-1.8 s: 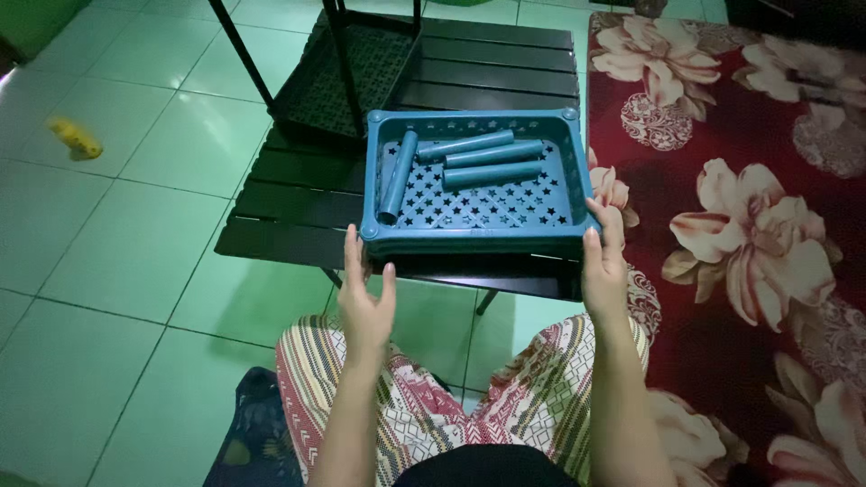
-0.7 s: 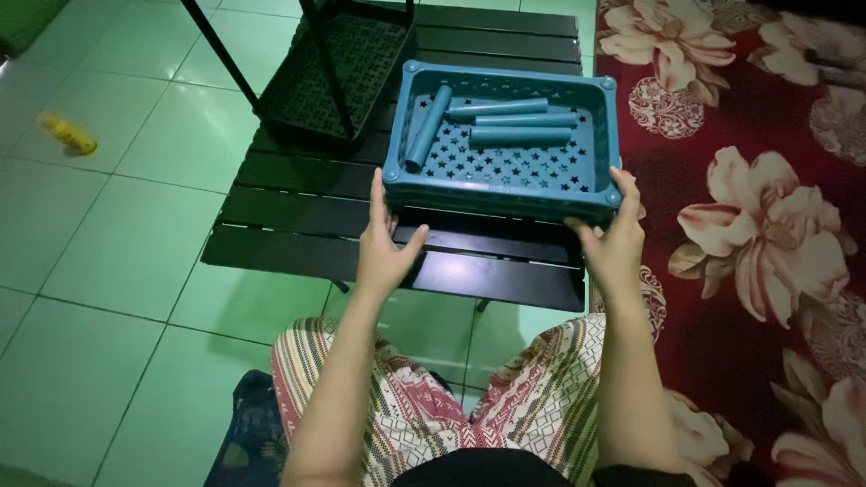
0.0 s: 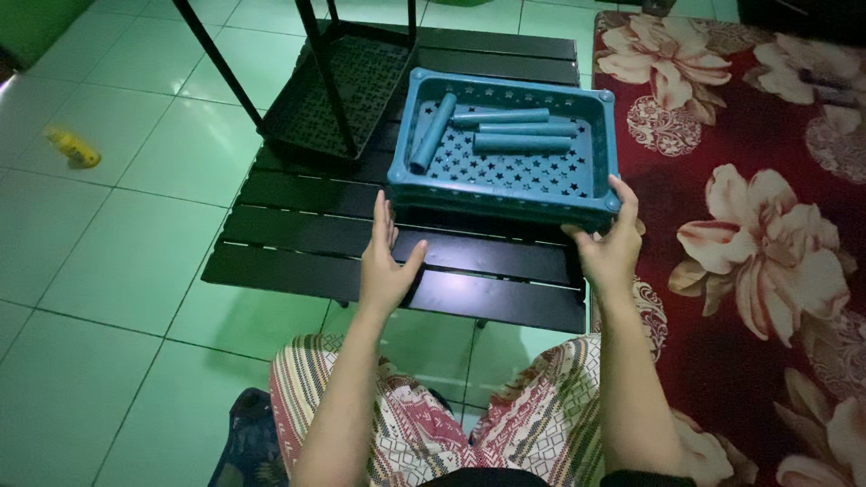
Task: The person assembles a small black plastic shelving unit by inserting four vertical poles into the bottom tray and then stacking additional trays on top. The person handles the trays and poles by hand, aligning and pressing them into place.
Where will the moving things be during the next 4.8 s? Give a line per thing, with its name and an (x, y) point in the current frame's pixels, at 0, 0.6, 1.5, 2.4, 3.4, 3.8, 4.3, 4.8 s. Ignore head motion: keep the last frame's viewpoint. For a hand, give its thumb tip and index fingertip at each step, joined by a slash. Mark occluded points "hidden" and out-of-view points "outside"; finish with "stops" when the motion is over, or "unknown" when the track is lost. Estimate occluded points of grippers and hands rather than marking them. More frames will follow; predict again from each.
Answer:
stack of blue baskets with blue tubes: (505, 149) (514, 97) (514, 72) (502, 60) stops
left hand: (424, 242)/(377, 191) (425, 244)/(385, 194) (416, 272)/(379, 222) (370, 194)/(332, 174) (360, 197)/(333, 174) (358, 185)/(298, 146) (345, 159)/(276, 117) (375, 142)/(241, 86)
right hand: (565, 226)/(615, 177) (567, 165)/(614, 114) (565, 137)/(624, 81) (463, 227)/(480, 167) (454, 203)/(470, 174) (443, 193)/(458, 159) (431, 180)/(447, 142) (447, 56)/outside

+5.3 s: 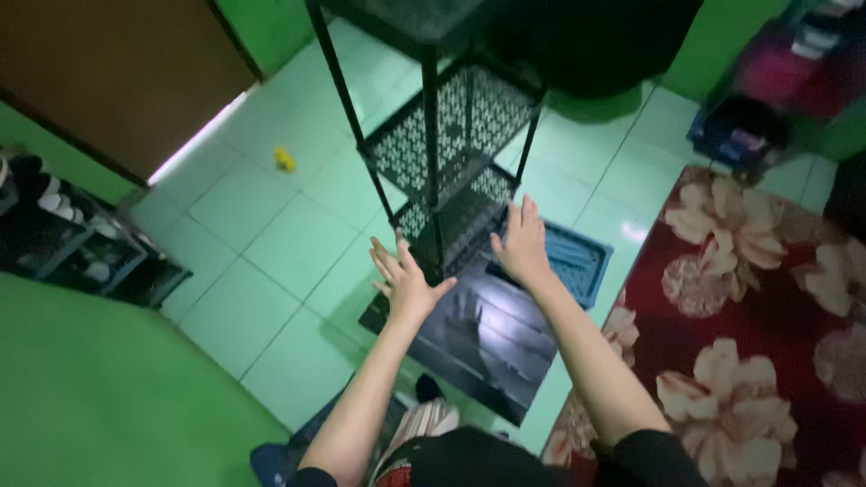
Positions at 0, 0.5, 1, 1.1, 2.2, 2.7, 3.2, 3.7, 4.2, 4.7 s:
left hand: (455, 281)/(395, 230) (479, 234)/(407, 186) (493, 242)/(423, 214) (498, 246)/(428, 219) (481, 260)/(410, 249) (461, 269)/(420, 261) (465, 265)/(430, 258) (468, 264)/(430, 259) (447, 248)/(405, 270) (548, 55)/(523, 56)
right hand: (494, 238)/(513, 201) (499, 208)/(522, 165) (523, 200)/(534, 154) (520, 204)/(527, 160) (553, 166)/(564, 134) (535, 179)/(529, 156) (522, 180)/(517, 170) (521, 178)/(514, 164) (554, 136)/(550, 114) outside

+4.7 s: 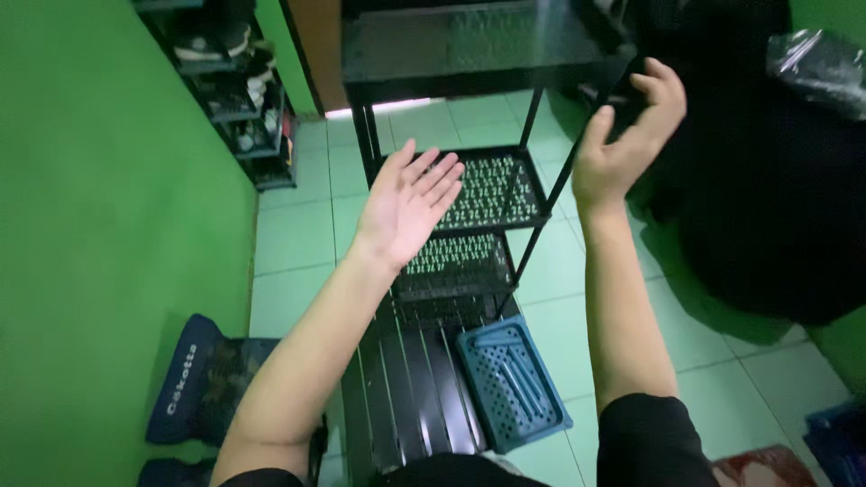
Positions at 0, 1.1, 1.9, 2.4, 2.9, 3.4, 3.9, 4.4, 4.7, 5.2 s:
black perforated tray: (484, 43) (489, 39) (485, 38) (475, 43) (475, 43) (470, 45) (487, 23) (468, 38) (449, 74) (383, 215)
left hand: (406, 148)/(438, 151) (366, 99)/(372, 95) (366, 95)/(384, 112) (359, 106)/(356, 101) (433, 87)/(444, 101) (427, 64)/(439, 77) (409, 35)/(432, 38) (404, 52)/(426, 56) (376, 86)/(411, 81) (322, 215)/(363, 202)
right hand: (603, 109)/(634, 75) (420, 98)/(426, 67) (427, 92)/(426, 68) (476, 87)/(483, 46) (584, 111)/(597, 100) (586, 113)/(589, 102) (586, 109)/(586, 101) (603, 114)/(639, 84) (662, 121)/(606, 115) (600, 262)/(578, 291)

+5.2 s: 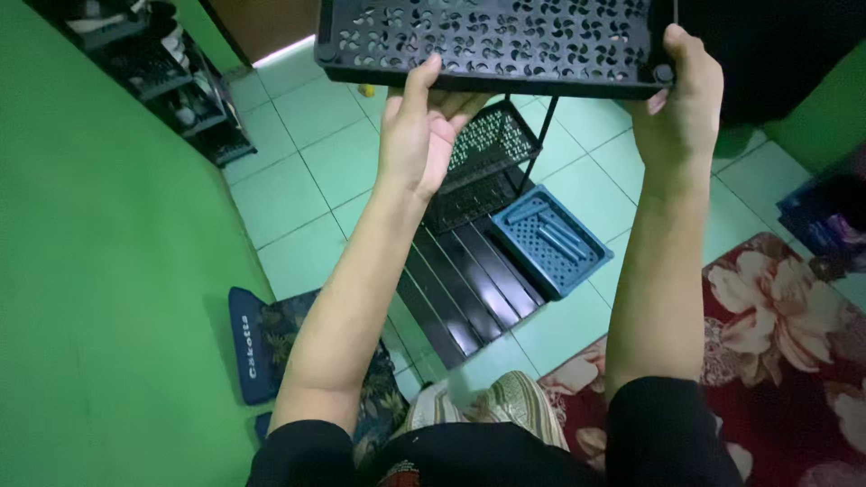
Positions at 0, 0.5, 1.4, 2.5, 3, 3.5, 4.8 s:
black perforated tray: (498, 37) (484, 152) (465, 297) (473, 293) stops
left hand: (430, 62)/(450, 51) (433, 207)/(441, 188) (421, 391)/(427, 389) (428, 382)/(423, 377) (460, 336)/(416, 288) (422, 252)/(383, 199) (416, 149)/(395, 110)
right hand: (684, 32)/(663, 70) (623, 180)/(604, 159) (492, 341)/(491, 341) (488, 334)/(496, 328) (475, 319)/(491, 290) (433, 249)/(444, 223) (382, 89)/(390, 93)

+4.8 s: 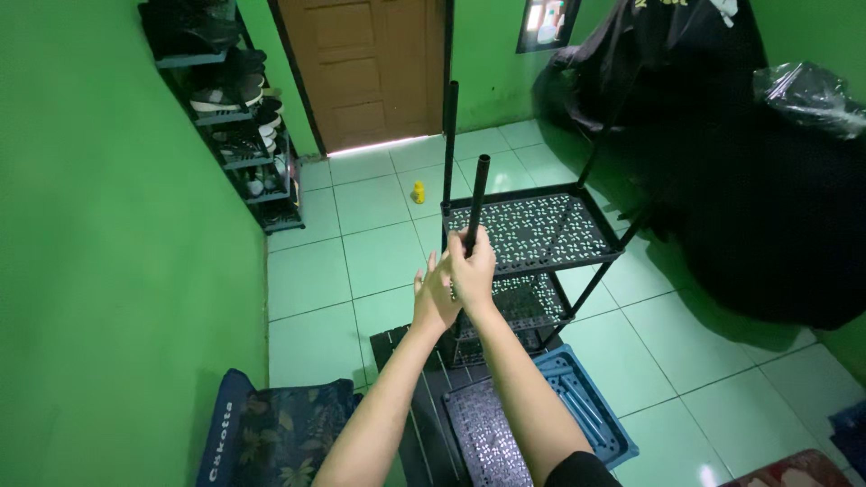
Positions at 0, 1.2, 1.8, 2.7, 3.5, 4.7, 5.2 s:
black plastic pole: (476, 210) (464, 218) (515, 236) (498, 453) (490, 441) (501, 434) (501, 434)
black plastic pole: (641, 216) (641, 216) (641, 216) (641, 216) (641, 216) (641, 216) (652, 191)
left hand: (469, 289)/(456, 249) (472, 292)/(454, 261) (482, 304)/(448, 256) (476, 437)/(463, 393) (493, 385)/(495, 351) (570, 287)/(555, 262) (557, 280)/(549, 267)
right hand: (452, 235)/(458, 239) (447, 247)/(450, 261) (514, 279)/(508, 273) outside (490, 479)/(505, 466) (642, 245)/(669, 221) (626, 234)/(635, 225)

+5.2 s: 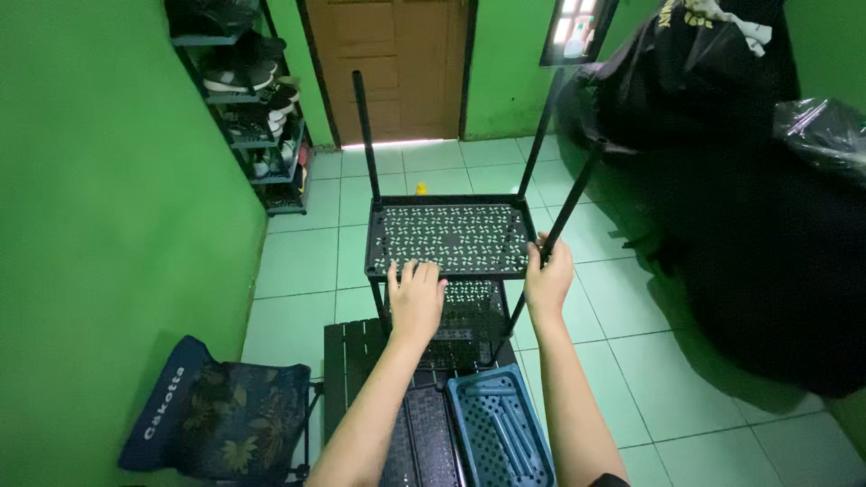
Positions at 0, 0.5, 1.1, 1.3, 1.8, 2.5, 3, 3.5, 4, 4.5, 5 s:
black plastic pole: (570, 203) (568, 197) (573, 196) (566, 198) (564, 191) (556, 295) (410, 452) (420, 442) (436, 432) (454, 421) (454, 421)
left hand: (444, 283)/(436, 268) (442, 283)/(434, 270) (443, 283)/(435, 268) (442, 283)/(434, 269) (441, 283)/(432, 269) (430, 328)/(425, 287) (325, 429)/(313, 386) (296, 453)/(282, 406) (399, 359)/(375, 304) (491, 261)/(458, 222) (497, 275)/(452, 241)
right hand: (529, 245)/(542, 237) (541, 239)/(540, 237) (540, 241)/(542, 241) (537, 243)/(539, 242) (538, 244)/(532, 232) (501, 329)/(502, 321) outside/(418, 486) (405, 477)/(424, 460) (489, 375)/(507, 363) (556, 207)/(571, 189) (514, 178)/(529, 173)

